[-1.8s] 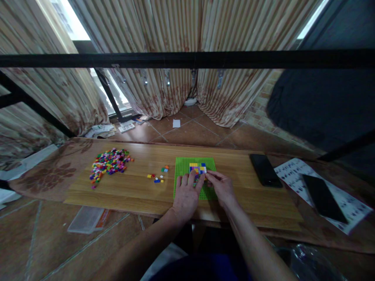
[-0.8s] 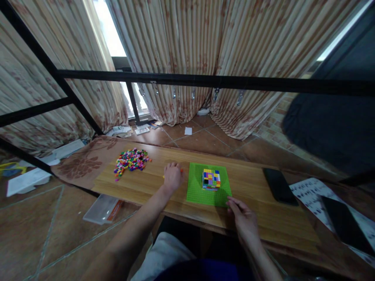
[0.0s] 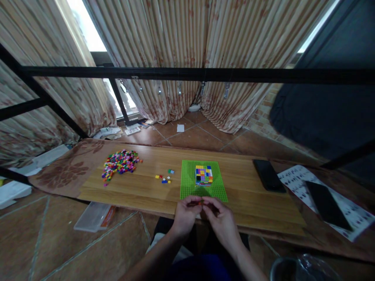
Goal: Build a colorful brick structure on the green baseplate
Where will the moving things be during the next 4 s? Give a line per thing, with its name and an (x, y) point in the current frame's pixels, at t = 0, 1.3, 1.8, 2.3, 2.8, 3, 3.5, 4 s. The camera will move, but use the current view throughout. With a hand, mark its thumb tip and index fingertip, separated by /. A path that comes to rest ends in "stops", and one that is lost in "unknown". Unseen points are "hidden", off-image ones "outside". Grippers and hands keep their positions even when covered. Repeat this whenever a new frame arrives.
green baseplate with brick structure: (202, 181) (202, 181) (202, 181) (199, 178) (197, 176) (196, 176) (198, 177) (198, 179)
small orange brick: (201, 203) (211, 178) (211, 178) (209, 177) hidden hidden hidden (204, 177)
left hand: (204, 206)/(202, 201) (211, 201)/(214, 181) (208, 197)/(212, 181) (206, 197)/(210, 180) (206, 199)/(207, 175) (206, 199)/(207, 176) (180, 191)/(182, 182) (176, 175)/(177, 167)
right hand: (205, 206)/(202, 200) (215, 182)/(210, 177) (218, 180)/(214, 178) (213, 177)/(210, 180) (207, 173)/(207, 175) (205, 173)/(205, 173) (204, 173)/(205, 171) (214, 171)/(212, 175)

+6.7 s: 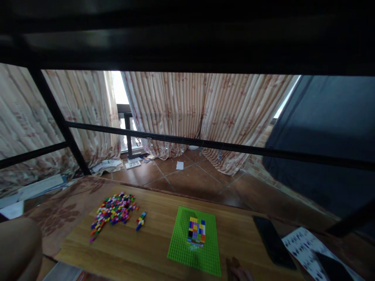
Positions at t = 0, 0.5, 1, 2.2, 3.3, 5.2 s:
black smartphone: (273, 241) (273, 241) (273, 241) (273, 241) (262, 267) outside

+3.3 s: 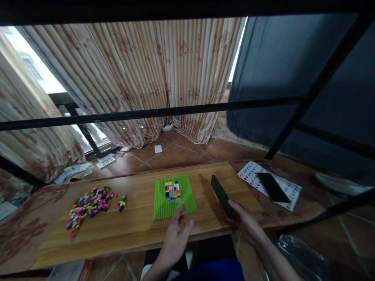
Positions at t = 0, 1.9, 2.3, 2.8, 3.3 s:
black smartphone: (222, 196) (173, 260) (169, 258) (169, 257) (175, 257)
left hand: (188, 220)/(183, 206) (155, 241)/(183, 248) (151, 246)/(184, 257) (148, 246)/(183, 252) (157, 246)/(189, 261)
right hand: (229, 201)/(227, 201) (189, 273)/(182, 264) (188, 270)/(185, 273) (187, 268)/(182, 245) (189, 273)/(187, 247)

